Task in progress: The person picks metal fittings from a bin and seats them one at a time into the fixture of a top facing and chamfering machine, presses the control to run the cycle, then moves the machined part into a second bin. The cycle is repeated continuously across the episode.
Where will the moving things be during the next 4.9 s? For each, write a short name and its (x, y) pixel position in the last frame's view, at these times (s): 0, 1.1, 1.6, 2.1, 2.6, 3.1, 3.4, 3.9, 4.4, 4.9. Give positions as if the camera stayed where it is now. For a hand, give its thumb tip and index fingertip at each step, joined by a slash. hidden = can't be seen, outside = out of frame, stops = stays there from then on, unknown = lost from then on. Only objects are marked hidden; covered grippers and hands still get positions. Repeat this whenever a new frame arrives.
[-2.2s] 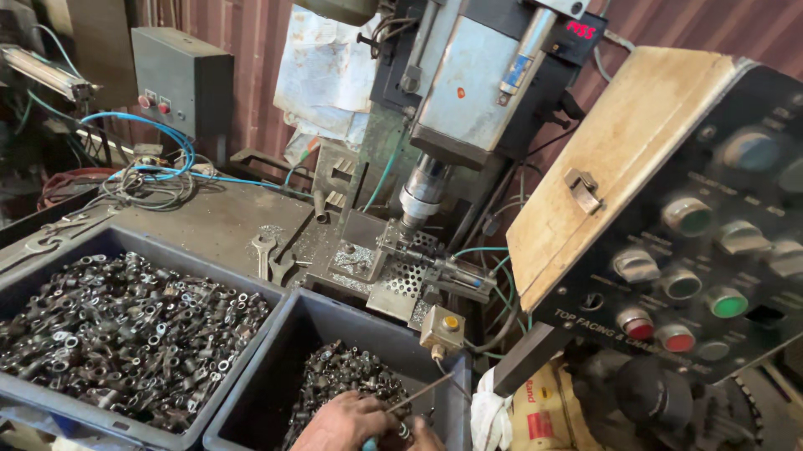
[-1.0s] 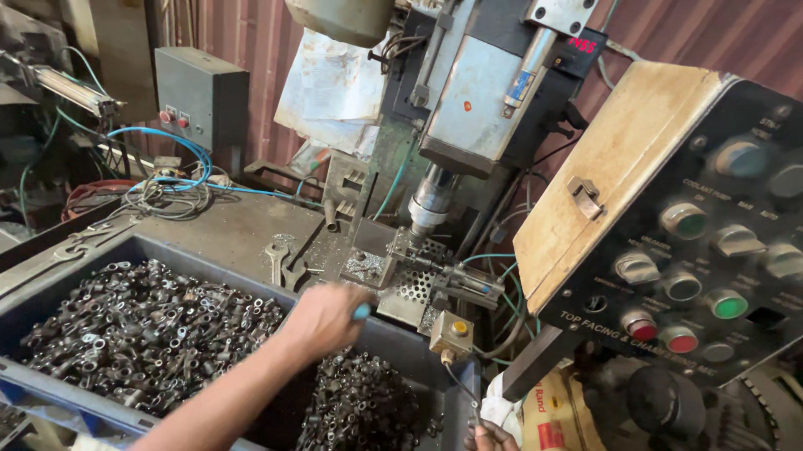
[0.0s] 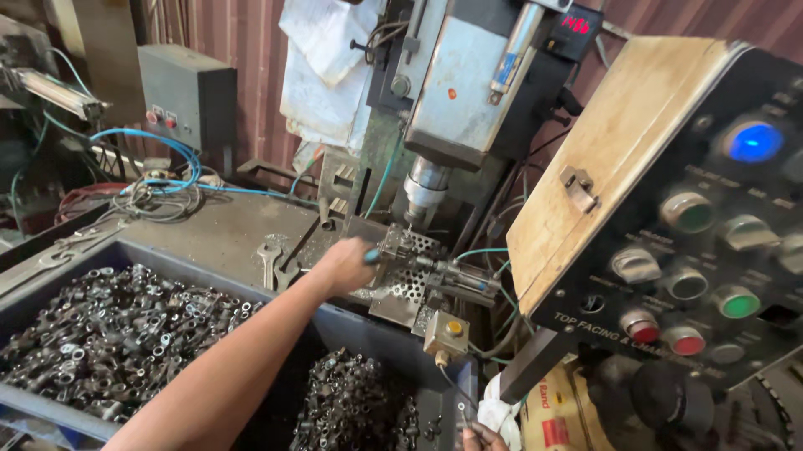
blue-handled metal poking tool: (375, 256) (335, 355) (335, 354) (334, 352) (330, 350) (328, 346) (328, 338) (286, 321) (231, 318) (216, 331)
dark metal eye fitting: (464, 420) (418, 281) (410, 269) (404, 251) stops
left hand: (372, 267)/(372, 263) (326, 370)/(337, 346) (326, 368)/(336, 344) (330, 361)/(335, 343) (320, 364)/(330, 341) (322, 360)/(329, 338) (327, 349)/(330, 332) (288, 326)/(294, 309) (224, 343)/(226, 337) (228, 342)/(225, 329)
right hand: (460, 416)/(460, 409) (447, 284)/(447, 283) (432, 288)/(439, 278) (468, 339)/(483, 321) (347, 351)/(386, 303) (373, 332)/(406, 280) (409, 396)/(414, 357) (458, 406)/(475, 385) (456, 416)/(473, 395) (457, 413)/(475, 393)

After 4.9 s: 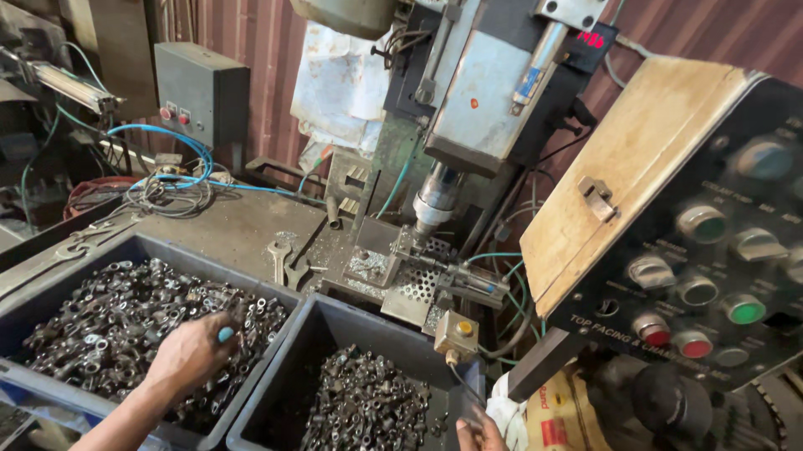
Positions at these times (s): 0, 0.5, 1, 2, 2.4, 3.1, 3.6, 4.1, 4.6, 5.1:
blue-handled metal poking tool: (228, 326) (388, 384) (382, 306) (384, 261) (325, 332) (343, 347) (342, 345) (340, 341) (341, 335) (258, 331)
dark metal eye fitting: hidden (401, 418) (461, 418) (481, 414) (484, 411) (429, 272) (426, 270) (417, 251) stops
left hand: (240, 337)/(237, 324) (398, 412)/(386, 398) (384, 315)/(382, 301) (396, 275)/(391, 264) (323, 340)/(325, 322) (333, 356)/(340, 337) (332, 354)/(339, 337) (334, 349)/(339, 331) (331, 347)/(339, 325) (257, 340)/(260, 321)
right hand: (459, 412)/(477, 393) (391, 414)/(394, 387) (463, 402)/(464, 390) (474, 405)/(476, 397) (483, 405)/(481, 393) (451, 278)/(453, 279) (448, 272)/(449, 269) (469, 332)/(484, 316) (473, 370)/(491, 351) (459, 404)/(475, 384)

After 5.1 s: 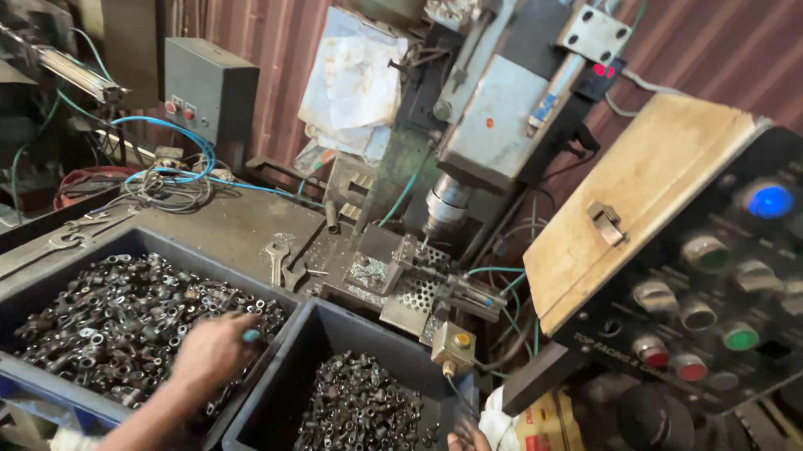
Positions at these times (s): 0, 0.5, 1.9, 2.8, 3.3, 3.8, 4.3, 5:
blue-handled metal poking tool: (252, 333) (205, 332) (263, 385) (392, 270) (404, 267) (414, 264) (320, 337) (343, 352)
dark metal eye fitting: hidden hidden (308, 385) (468, 437) (454, 430) (454, 429) (459, 428) (420, 291)
left hand: (251, 342)/(255, 323) (184, 364)/(189, 360) (287, 387)/(282, 381) (384, 277)/(386, 270) (401, 265)/(396, 270) (395, 276)/(394, 271) (325, 346)/(328, 336) (341, 365)/(344, 346)
right hand: (447, 416)/(465, 398) (448, 426)/(462, 409) (378, 446)/(390, 418) (443, 424)/(468, 408) (450, 428)/(454, 427) (452, 429)/(454, 425) (457, 418)/(452, 414) (445, 299)/(449, 299)

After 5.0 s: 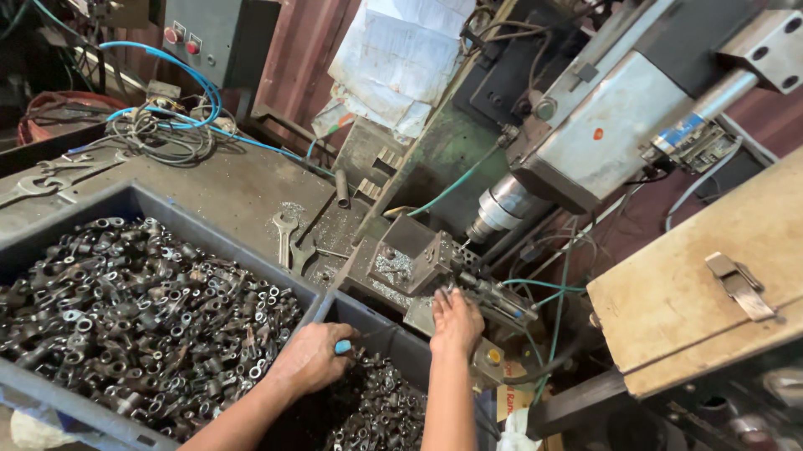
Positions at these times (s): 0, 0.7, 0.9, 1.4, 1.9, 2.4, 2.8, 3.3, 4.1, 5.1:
blue-handled metal poking tool: (353, 342) (355, 338) (353, 336) (348, 329) (341, 326) (314, 316) (225, 319) (225, 328) (224, 315) (288, 355)
dark metal eye fitting: (447, 289) (454, 262) stops
left hand: (350, 356)/(354, 335) (353, 348)/(356, 331) (351, 347)/(355, 330) (340, 339)/(347, 321) (338, 336)/(343, 317) (328, 322)/(329, 307) (213, 327)/(227, 311) (208, 339)/(239, 309) (207, 331)/(238, 307) (289, 368)/(304, 345)
right hand: (456, 292)/(459, 291) (452, 305)/(458, 292) (483, 345)/(494, 330) (469, 364)/(479, 348) (455, 413)/(463, 397) (443, 419)/(452, 408) (434, 426)/(441, 414) (442, 437)/(448, 418) (426, 439)/(435, 421) (380, 434)/(364, 423)

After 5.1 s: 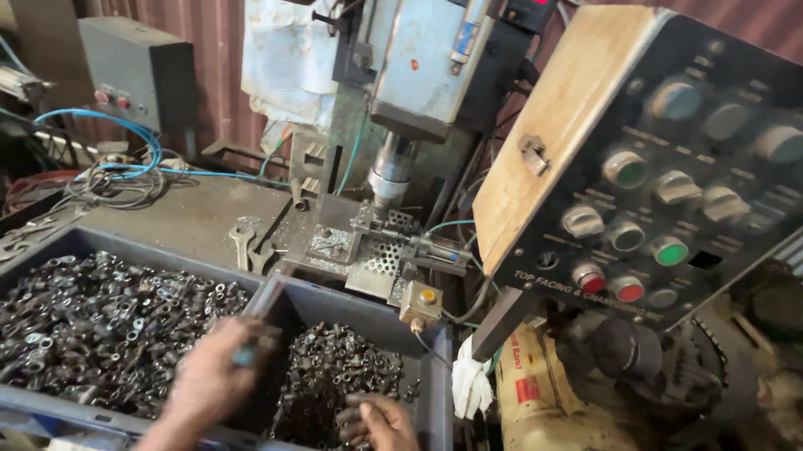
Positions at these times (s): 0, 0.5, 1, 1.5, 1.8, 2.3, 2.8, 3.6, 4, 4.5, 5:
blue-handled metal poking tool: (250, 346) (371, 381) (368, 237) (328, 244) (287, 311) (312, 328) (321, 332) (320, 327) (320, 328) (318, 327) (316, 320)
dark metal eye fitting: (270, 336) (397, 385) (440, 388) (446, 382) (450, 387) (379, 315) (394, 256) (405, 247) (402, 254) (386, 246) (375, 225)
left hand: (253, 358)/(264, 335) (345, 416)/(369, 374) (356, 240)/(345, 241) (332, 255)/(332, 252) (291, 317)/(293, 301) (302, 343)/(309, 319) (308, 348)/(315, 327) (311, 341)/(317, 322) (310, 342)/(316, 321) (307, 343)/(313, 322) (309, 337)/(317, 311)
right hand: (368, 405)/(354, 399) (400, 394)/(388, 374) (434, 373)/(441, 360) (435, 368)/(440, 358) (451, 375)/(453, 367) (425, 323)/(422, 316) (423, 255)/(420, 257) (436, 256)/(440, 251) (434, 257)/(429, 257) (416, 246)/(420, 243) (445, 309)/(463, 290)

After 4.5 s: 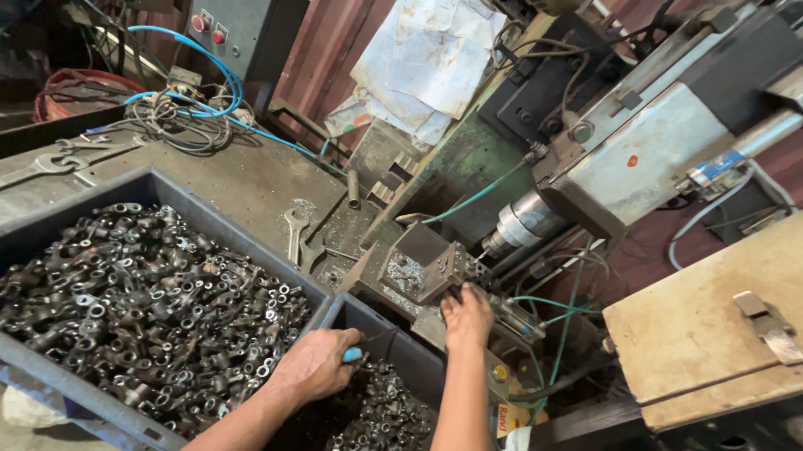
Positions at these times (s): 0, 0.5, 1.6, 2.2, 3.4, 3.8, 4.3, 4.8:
blue-handled metal poking tool: (361, 348) (360, 340) (232, 322) (220, 327) (219, 289) (411, 423) (412, 302) (453, 271)
dark metal eye fitting: (457, 288) (468, 273) (468, 273) (468, 273) (468, 273) (468, 273) (468, 273) hidden
dark metal eye fitting: hidden hidden hidden hidden (251, 307) (411, 440) (438, 441) (436, 444)
left hand: (348, 363)/(356, 341) (350, 357)/(362, 330) (222, 328)/(235, 311) (215, 341)/(217, 335) (241, 307)/(244, 295) (400, 449)/(406, 436) (413, 309)/(419, 295) (437, 267)/(429, 270)
right hand: (465, 285)/(467, 282) (485, 367)/(507, 352) (454, 430)/(463, 417) (416, 427)/(431, 413) (406, 420)/(423, 402) (386, 416)/(397, 398) (448, 430)/(445, 424) (448, 430)/(440, 426)

